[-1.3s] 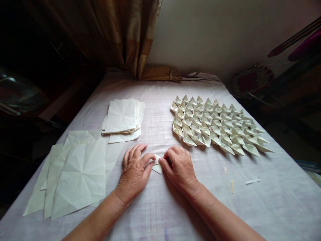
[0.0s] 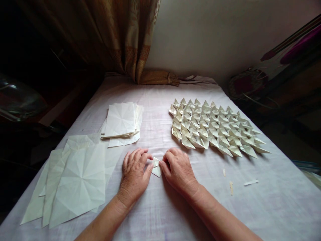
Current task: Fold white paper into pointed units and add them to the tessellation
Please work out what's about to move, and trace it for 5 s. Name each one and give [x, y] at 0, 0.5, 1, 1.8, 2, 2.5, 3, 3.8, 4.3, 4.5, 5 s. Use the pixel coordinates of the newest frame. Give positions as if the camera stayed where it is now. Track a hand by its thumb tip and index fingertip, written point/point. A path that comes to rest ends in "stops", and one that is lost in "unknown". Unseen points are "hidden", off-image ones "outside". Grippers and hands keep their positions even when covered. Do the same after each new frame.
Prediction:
small folded white paper boat: [156, 167] [156, 167] [158, 167] [158, 162] [158, 166] [152, 175] [154, 171] [153, 170] [153, 169] [152, 169] [156, 171]
left hand: [150, 164]/[153, 161] [151, 164]/[154, 160] [151, 163]/[154, 159] [158, 165]/[155, 165] [156, 169]/[154, 163] [148, 182]/[149, 184] [148, 174]/[147, 177] [147, 173]/[147, 174] [148, 173]/[147, 173] [148, 173]/[149, 170] [148, 172]/[153, 169]
right hand: [161, 161]/[163, 164] [159, 161]/[161, 163] [168, 157]/[163, 159] [158, 170]/[157, 164] [161, 168]/[158, 170] [157, 177]/[157, 180] [160, 170]/[162, 174] [158, 167]/[160, 172] [155, 170]/[159, 171] [154, 170]/[157, 169] [162, 168]/[164, 170]

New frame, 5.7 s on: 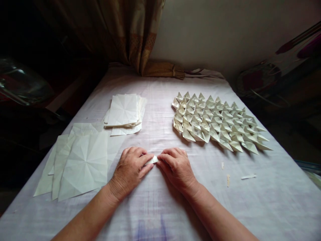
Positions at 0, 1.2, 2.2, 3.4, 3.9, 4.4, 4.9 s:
left hand: [151, 163]/[154, 157] [154, 158]/[153, 168] [155, 155]/[153, 166] [159, 156]/[156, 159] [158, 157]/[159, 154] [159, 160]/[160, 152] [156, 165]/[160, 153]
right hand: [157, 159]/[158, 159] [159, 160]/[158, 168] [162, 161]/[161, 171] [164, 159]/[161, 164] [161, 161]/[158, 163] [158, 163]/[158, 164] [163, 163]/[158, 157]

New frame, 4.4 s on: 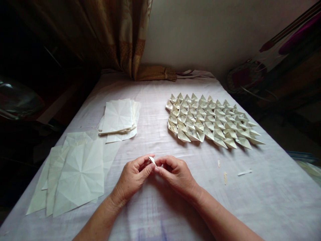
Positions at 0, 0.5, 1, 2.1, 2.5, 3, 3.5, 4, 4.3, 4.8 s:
left hand: [155, 164]/[156, 156] [152, 169]/[157, 157] [149, 168]/[154, 161] [152, 168]/[149, 165] [153, 168]/[149, 162] [153, 164]/[153, 163] [149, 171]/[157, 162] [151, 175]/[159, 161] [153, 176]/[158, 162] [152, 176]/[157, 163]
right hand: [155, 167]/[155, 168] [159, 167]/[154, 162] [162, 165]/[155, 163] [162, 166]/[154, 167] [159, 165]/[157, 166] [159, 162]/[157, 157] [159, 157]/[158, 158] [162, 164]/[157, 156] [162, 164]/[157, 156] [160, 163]/[155, 154]

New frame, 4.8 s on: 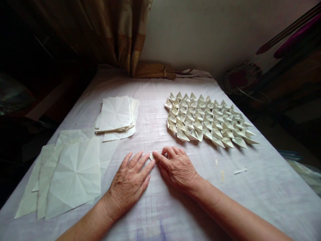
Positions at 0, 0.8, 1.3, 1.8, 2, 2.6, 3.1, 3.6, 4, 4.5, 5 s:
small folded white paper boat: [152, 157] [154, 156] [155, 157] [154, 157] [154, 156] [154, 157] [155, 157] [156, 158] [154, 156] [149, 143] [149, 144]
left hand: [151, 175]/[156, 162] [148, 175]/[156, 162] [150, 176]/[155, 164] [150, 175]/[155, 164] [149, 176]/[155, 164] [150, 175]/[155, 165] [147, 176]/[155, 164] [153, 159]/[152, 157] [153, 157]/[152, 154] [149, 143]/[150, 145] [148, 142]/[149, 147]
right hand: [159, 162]/[154, 153] [157, 163]/[152, 156] [162, 161]/[158, 152] [160, 159]/[156, 156] [158, 161]/[153, 155] [161, 161]/[156, 156] [160, 169]/[154, 162] [164, 168]/[157, 163] [158, 158]/[154, 158] [151, 144]/[149, 147] [149, 144]/[150, 150]

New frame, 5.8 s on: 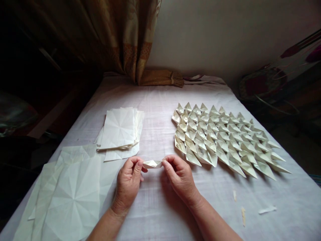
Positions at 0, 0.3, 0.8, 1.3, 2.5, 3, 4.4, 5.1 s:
small folded white paper boat: [152, 164] [155, 163] [153, 168] [155, 169] [154, 169] [154, 169] [150, 174] [151, 173]
left hand: [142, 160]/[143, 164] [147, 165]/[144, 160] [153, 175]/[152, 165] [150, 173]/[154, 175] [149, 172]/[150, 166] [153, 172]/[149, 169] [154, 172]/[150, 176] [145, 164]/[147, 162]
right hand: [164, 161]/[163, 167] [166, 161]/[164, 163] [163, 166]/[160, 167] [166, 166]/[161, 166] [158, 171]/[156, 160] [157, 171]/[159, 161] [152, 173]/[159, 186] [155, 177]/[158, 187]

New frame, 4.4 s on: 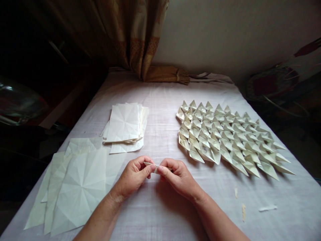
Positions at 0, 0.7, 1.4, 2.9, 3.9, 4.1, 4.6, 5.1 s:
left hand: [158, 165]/[153, 169] [150, 157]/[151, 156] [154, 162]/[151, 158] [153, 164]/[156, 169] [152, 166]/[156, 164] [151, 168]/[155, 160] [152, 166]/[154, 164] [149, 166]/[152, 153]
right hand: [156, 166]/[162, 178] [160, 169]/[161, 179] [162, 159]/[156, 168] [160, 165]/[161, 171] [162, 166]/[159, 169] [162, 165]/[158, 168] [159, 166]/[159, 172] [159, 165]/[157, 168]

